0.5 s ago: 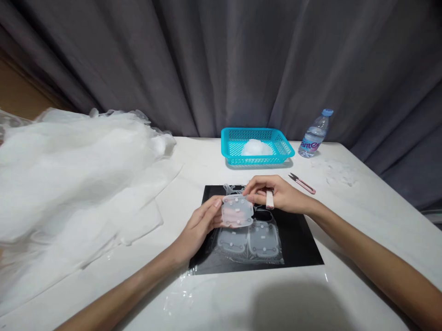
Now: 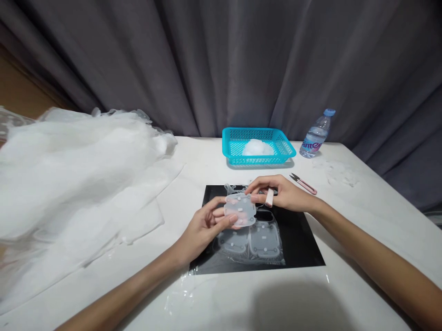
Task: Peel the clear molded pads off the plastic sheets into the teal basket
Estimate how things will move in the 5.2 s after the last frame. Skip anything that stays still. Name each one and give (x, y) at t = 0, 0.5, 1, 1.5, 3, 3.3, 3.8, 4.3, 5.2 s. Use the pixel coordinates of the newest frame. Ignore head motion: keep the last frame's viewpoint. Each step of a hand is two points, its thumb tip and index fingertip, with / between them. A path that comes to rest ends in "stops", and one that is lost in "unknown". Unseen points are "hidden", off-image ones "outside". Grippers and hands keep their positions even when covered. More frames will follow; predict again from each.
white craft knife: (269, 197) (276, 171) (282, 176) (273, 200) (310, 231) (310, 232) (310, 233) (309, 235) (313, 239)
clear molded pad: (240, 210) (250, 180) hidden hidden hidden hidden hidden hidden hidden
clear molded pad: (264, 241) (264, 241) (264, 241) (267, 216) stops
clear molded pad: (233, 242) (233, 242) (233, 242) (236, 215) stops
clear plastic sheet with cutouts: (249, 229) (249, 229) (249, 215) (246, 202) stops
left hand: (238, 216)/(238, 205) (241, 230)/(237, 196) (241, 236)/(246, 219) (253, 250)/(265, 235) (269, 260)/(272, 233) stops
right hand: (251, 201)/(246, 197) (260, 171)/(260, 170) (269, 169)/(271, 172) (265, 190)/(267, 193) (285, 232)/(281, 233) unknown

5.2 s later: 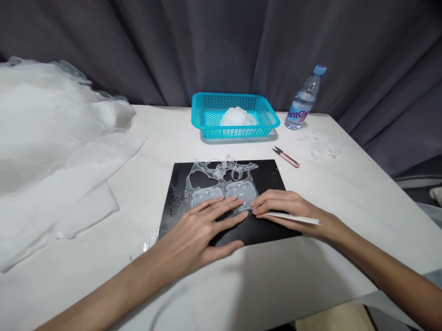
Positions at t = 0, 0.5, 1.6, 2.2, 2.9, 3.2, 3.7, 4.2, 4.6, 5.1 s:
white craft knife: (287, 217) (285, 220) (276, 206) (259, 205) (248, 202) (268, 185) (266, 211) (260, 156) (258, 125) (261, 218)
clear molded pad: (241, 194) (241, 194) (226, 203) (222, 211) (242, 245) (217, 212) (220, 212) (222, 161) (215, 109) hidden
clear molded pad: (207, 198) (207, 198) (207, 198) (207, 198) (207, 198) (207, 198) (207, 198) (207, 198) (208, 210) (214, 205)
clear plastic sheet with cutouts: (224, 184) (224, 184) (224, 184) (224, 184) (223, 188) (230, 185) (223, 182) (223, 182) (218, 194) (223, 187)
left hand: (241, 245)/(248, 215) (240, 243)/(248, 214) (219, 193)/(230, 202) (228, 205)/(227, 204) (232, 256)/(242, 261) (215, 194)/(213, 204) (215, 194)/(217, 203) (204, 200)/(211, 190) (200, 227)/(212, 222) (205, 252)/(224, 226)
right hand: (263, 219)/(253, 220) (260, 219)/(251, 220) (242, 224)/(227, 222) (229, 200)/(235, 207) (246, 190)/(246, 194) (254, 170)/(254, 175) (235, 200)/(233, 199) (232, 143)/(231, 146) (238, 100)/(226, 114) (229, 222)/(230, 223)

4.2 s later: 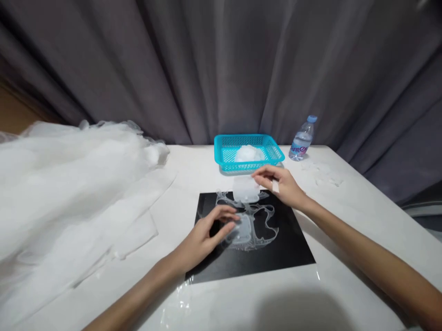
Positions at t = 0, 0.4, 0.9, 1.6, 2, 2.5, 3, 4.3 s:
white craft knife: (276, 186) (274, 160) (279, 241) (272, 252) (270, 253) (283, 249) (269, 262) (279, 271)
clear molded pad: (246, 189) (241, 152) hidden hidden hidden hidden hidden hidden
clear molded pad: (240, 230) (233, 232) (239, 228) (239, 229) (239, 229) (239, 229) (239, 229) (232, 238)
left hand: (233, 222)/(236, 214) (229, 246)/(238, 242) (234, 269)/(248, 246) (237, 286)/(249, 250) (237, 287)/(249, 250) (233, 282)/(248, 250) (232, 278)/(248, 251) (230, 212)/(236, 229)
right hand: (254, 176)/(252, 178) (259, 148)/(247, 154) (254, 242)/(253, 243) (253, 251)/(248, 252) (252, 251)/(247, 252) (265, 250)/(259, 250) (252, 251)/(245, 247) (247, 263)/(233, 258)

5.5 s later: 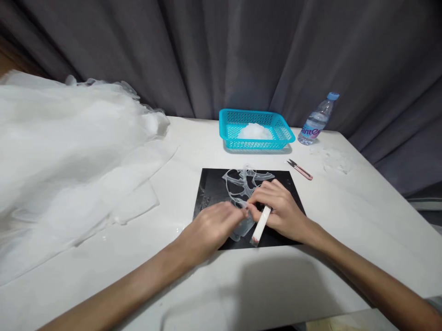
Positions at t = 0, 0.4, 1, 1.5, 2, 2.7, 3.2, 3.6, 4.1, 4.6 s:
white craft knife: (261, 225) (274, 193) (266, 209) (345, 155) (327, 168) (283, 188) stops
pink thread snips: (300, 169) (300, 169) (300, 169) (300, 169) (300, 169) (300, 169) (299, 167) (301, 163) (272, 200) (257, 211)
clear molded pad: (241, 225) (228, 202) (239, 203) (238, 197) (234, 197) (228, 205) (230, 213) (238, 218) stops
clear plastic sheet with cutouts: (245, 188) (251, 185) (250, 182) (278, 166) (329, 162) stops
left hand: (244, 220)/(248, 227) (220, 191)/(220, 192) (225, 182)/(230, 192) (205, 170)/(231, 185) (237, 200)/(231, 188) (240, 205)/(232, 196) (241, 207)/(233, 208) (243, 216)/(237, 212) (242, 218)/(240, 216) (241, 218)/(236, 219)
right hand: (248, 205)/(250, 212) (270, 182)/(272, 188) (256, 196)/(253, 176) (312, 147)/(309, 151) (314, 157)/(310, 160) (298, 165)/(297, 160) (296, 168)/(298, 169) (305, 164)/(304, 166) (265, 208)/(257, 206) (260, 215)/(244, 209)

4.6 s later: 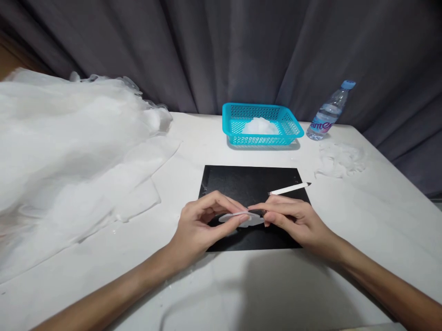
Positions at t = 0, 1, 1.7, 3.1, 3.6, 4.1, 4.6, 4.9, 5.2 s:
pink thread snips: (261, 213) (256, 216) (256, 215) (280, 193) (280, 208) (282, 208) (305, 159) (310, 160) (311, 157)
left hand: (244, 219)/(238, 220) (244, 223)/(239, 222) (243, 222)/(241, 221) (244, 222)/(240, 224) (248, 217)/(233, 210) (245, 212)/(238, 206) (243, 212)/(244, 204) (244, 212)/(243, 212) (241, 212)/(239, 206)
right hand: (265, 216)/(247, 209) (264, 219)/(247, 210) (262, 218)/(246, 208) (277, 192)/(264, 189) (270, 212)/(259, 188) (270, 211)/(260, 201) (304, 163)/(301, 158) (310, 160)/(309, 161) (309, 159)/(308, 156)

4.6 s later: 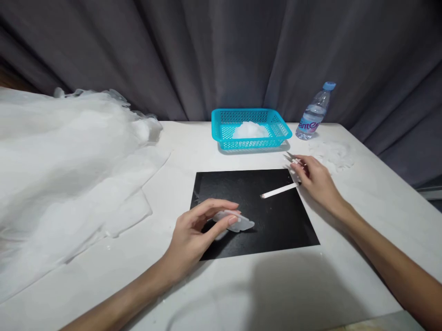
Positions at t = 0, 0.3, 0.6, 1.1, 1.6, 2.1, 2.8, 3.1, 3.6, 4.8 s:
white craft knife: (280, 190) (280, 190) (280, 190) (280, 190) (280, 190) (280, 190) (280, 190) (280, 190) (280, 190) (272, 196)
clear molded pad: (233, 221) (237, 220) (234, 221) (233, 221) (230, 224) (237, 220) (240, 214) (241, 212) (241, 214) hidden
left hand: (234, 219)/(235, 211) (235, 219)/(234, 219) (232, 220)/(230, 214) (227, 214)/(232, 214) (230, 210)/(226, 206) (236, 210)/(227, 211) (237, 210)/(238, 208) (244, 221)/(236, 196) (236, 214)/(234, 215) (56, 150)/(35, 145)
right hand: (294, 165)/(292, 159) (301, 161)/(301, 162) (299, 160)/(299, 157) (287, 163)/(286, 161) (298, 161)/(301, 160) (249, 216)/(239, 206) (250, 207)/(246, 195) (251, 205)/(245, 196) (251, 209)/(247, 211) (273, 195)/(276, 196)

